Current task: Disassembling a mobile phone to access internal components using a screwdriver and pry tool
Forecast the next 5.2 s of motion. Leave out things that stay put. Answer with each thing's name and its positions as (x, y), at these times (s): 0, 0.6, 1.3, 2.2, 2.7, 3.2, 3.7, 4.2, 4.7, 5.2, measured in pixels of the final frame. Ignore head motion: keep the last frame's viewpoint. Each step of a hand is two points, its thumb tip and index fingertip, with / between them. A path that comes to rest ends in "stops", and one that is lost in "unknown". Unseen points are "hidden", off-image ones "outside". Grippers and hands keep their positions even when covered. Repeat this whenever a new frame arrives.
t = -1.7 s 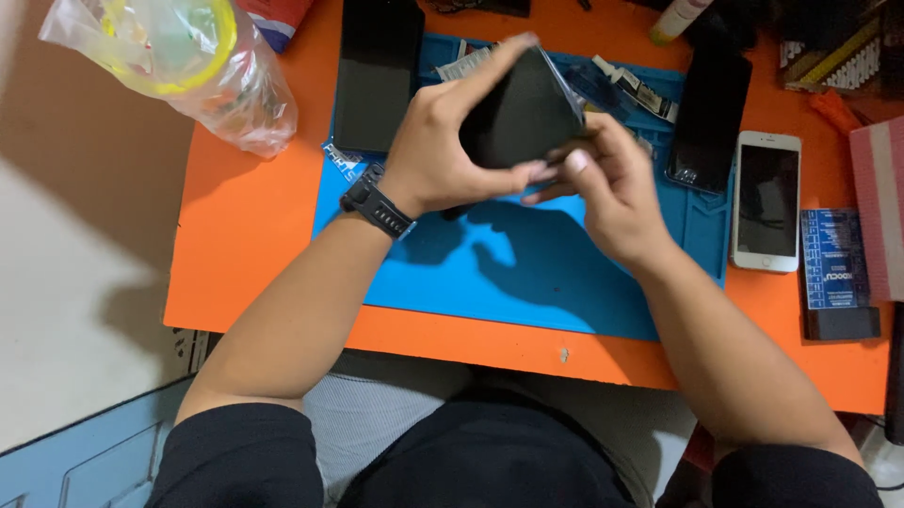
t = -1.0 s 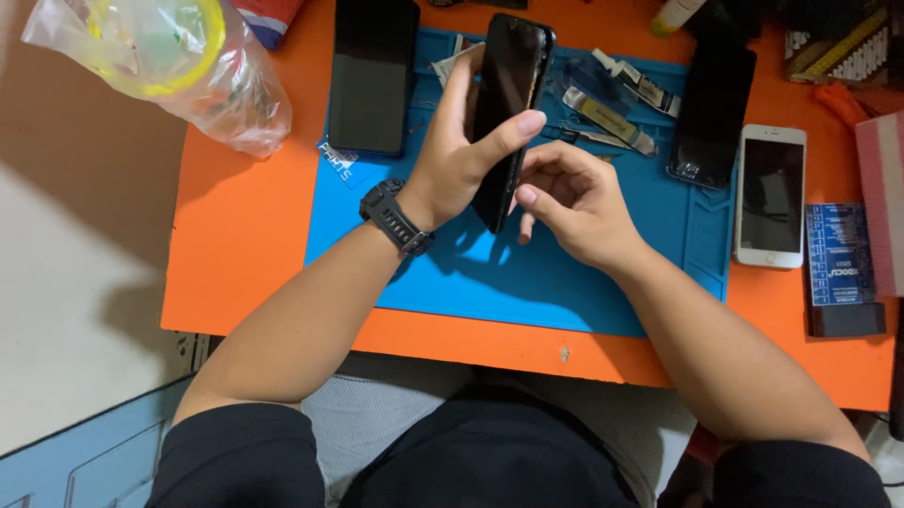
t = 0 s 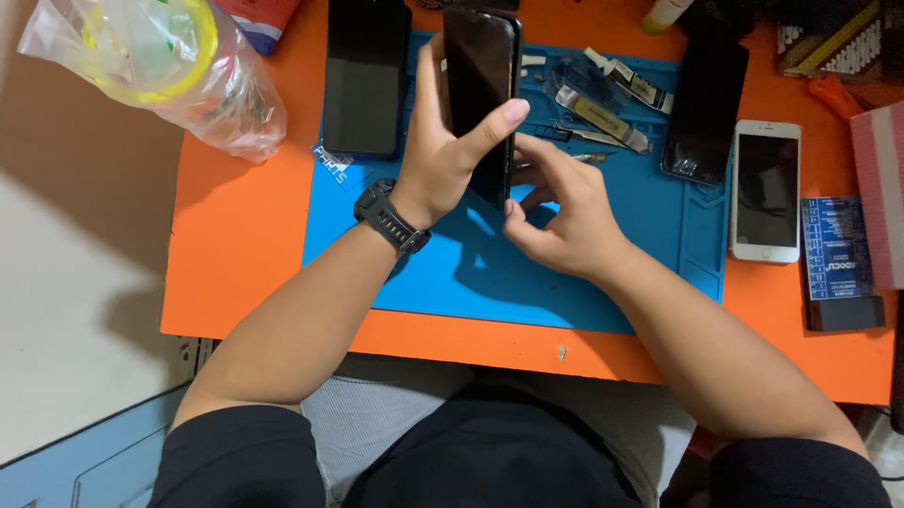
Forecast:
black smartphone body with battery: (482, 106) (481, 101) (478, 101) (457, 105) (474, 110) (474, 122) (482, 115) (457, 118) (450, 118) (439, 114)
black phone back cover: hidden hidden hidden (470, 116) (505, 114) (549, 112) hidden (509, 104) (546, 95) (572, 80)
left hand: (516, 109)/(469, 28) (524, 114)/(474, 39) (523, 114)/(465, 39) (479, 94)/(464, 34) (479, 108)/(480, 31) (479, 135)/(529, 39) (493, 139)/(511, 26) (472, 132)/(519, 35) (415, 96)/(476, 101) (405, 85)/(485, 45)
right hand: (506, 200)/(503, 136) (509, 202)/(508, 135) (510, 202)/(504, 137) (496, 202)/(494, 136) (488, 203)/(497, 134) (486, 224)/(501, 136) (500, 216)/(504, 132) (543, 194)/(513, 126) (569, 166)/(547, 106) (572, 132)/(592, 91)

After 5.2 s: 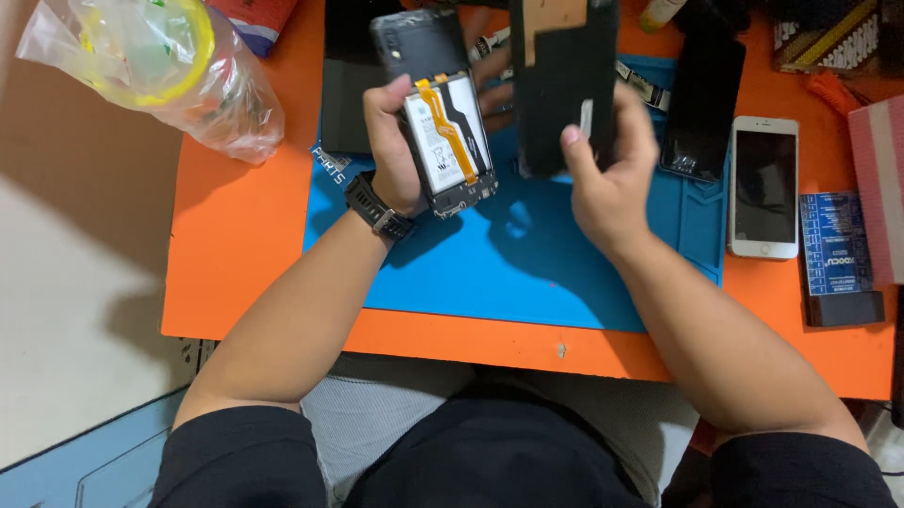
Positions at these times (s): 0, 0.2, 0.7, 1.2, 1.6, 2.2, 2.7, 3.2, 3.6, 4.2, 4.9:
black smartphone body with battery: (436, 114) (423, 104) (456, 116) (473, 122) (452, 98) (458, 102) (465, 103) (483, 159) (482, 213) (484, 220) (500, 213)
black phone back cover: (564, 78) (632, 50) (558, 87) (558, 124) (510, 106) stops
small screwdriver with blue cap: (582, 158) (582, 158) (582, 158) (582, 158) (582, 158) (545, 211) (552, 210) (558, 196) (570, 174) (635, 80) (565, 126)
left hand: (402, 85)/(481, 45) (382, 78)/(451, 52) (423, 78)/(503, 84) (441, 81)/(526, 89) (413, 52)/(499, 51) (424, 57)/(509, 56) (433, 61)/(474, 87) (490, 113)/(494, 67) (523, 247)/(536, 155) (523, 265)/(535, 197) (518, 252)/(529, 156)
right hand: (570, 130)/(589, 89) (642, 77)/(682, 38) (602, 81)/(602, 68) (556, 116)/(554, 90) (538, 181)/(532, 151) (547, 185)/(544, 171) (539, 181)/(550, 163) (552, 179)/(555, 149) (566, 161)/(562, 143) (610, 110)/(633, 107) (580, 140)/(617, 154)

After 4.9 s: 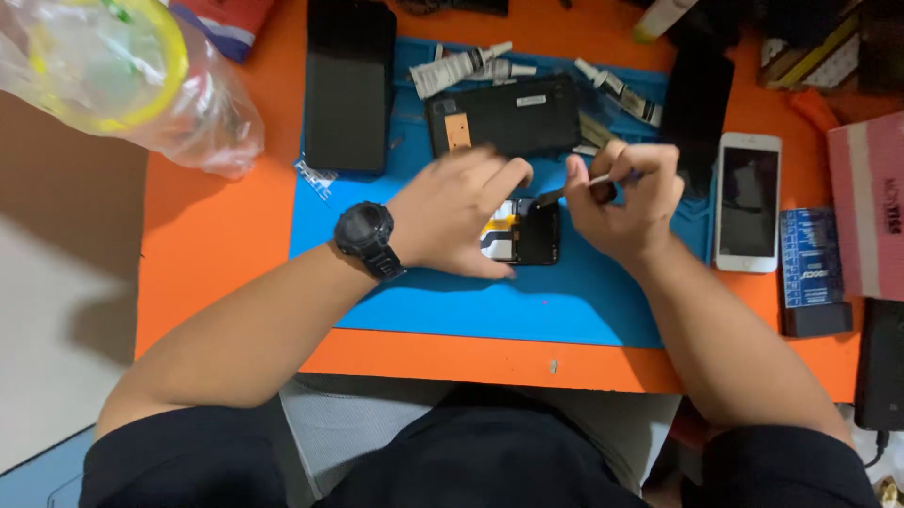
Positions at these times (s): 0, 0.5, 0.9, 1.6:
small screwdriver with blue cap: (585, 186) (575, 183) (569, 185) (558, 188)
left hand: (512, 270)/(524, 173) (499, 265)/(508, 191) (501, 268)/(511, 191) (509, 269)/(505, 199)
right hand: (575, 158)/(613, 175) (550, 156)/(582, 172) (547, 159)/(575, 180) (532, 165)/(568, 195)

